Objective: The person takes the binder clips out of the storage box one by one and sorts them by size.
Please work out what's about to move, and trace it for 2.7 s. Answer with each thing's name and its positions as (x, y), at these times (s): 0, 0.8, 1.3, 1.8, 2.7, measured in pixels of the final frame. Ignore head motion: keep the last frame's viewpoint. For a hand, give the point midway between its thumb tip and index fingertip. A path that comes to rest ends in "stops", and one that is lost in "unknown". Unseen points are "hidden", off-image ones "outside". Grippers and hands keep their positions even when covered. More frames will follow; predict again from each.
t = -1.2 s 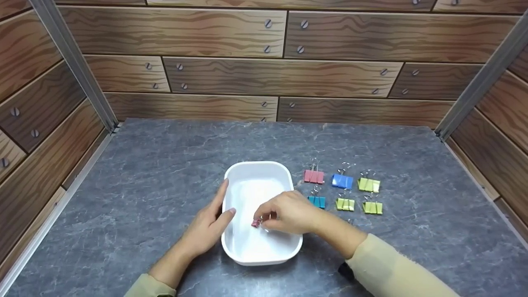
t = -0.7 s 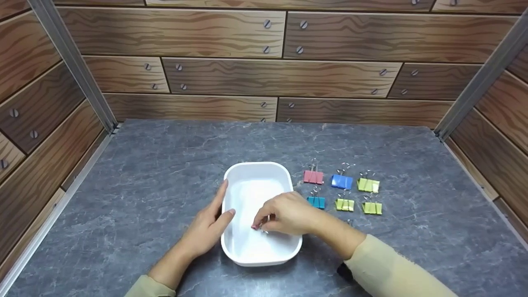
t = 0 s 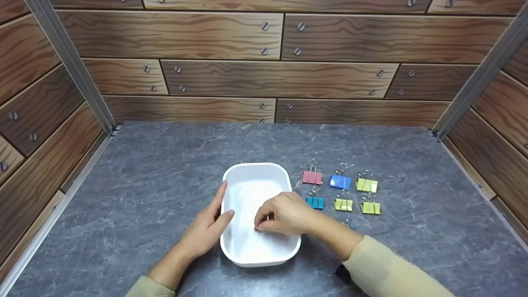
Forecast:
small pink binder clip: (257, 228) (267, 201) (325, 201) (358, 216) (373, 231)
right hand: (265, 229) (278, 203) (328, 197) (361, 211) (375, 224)

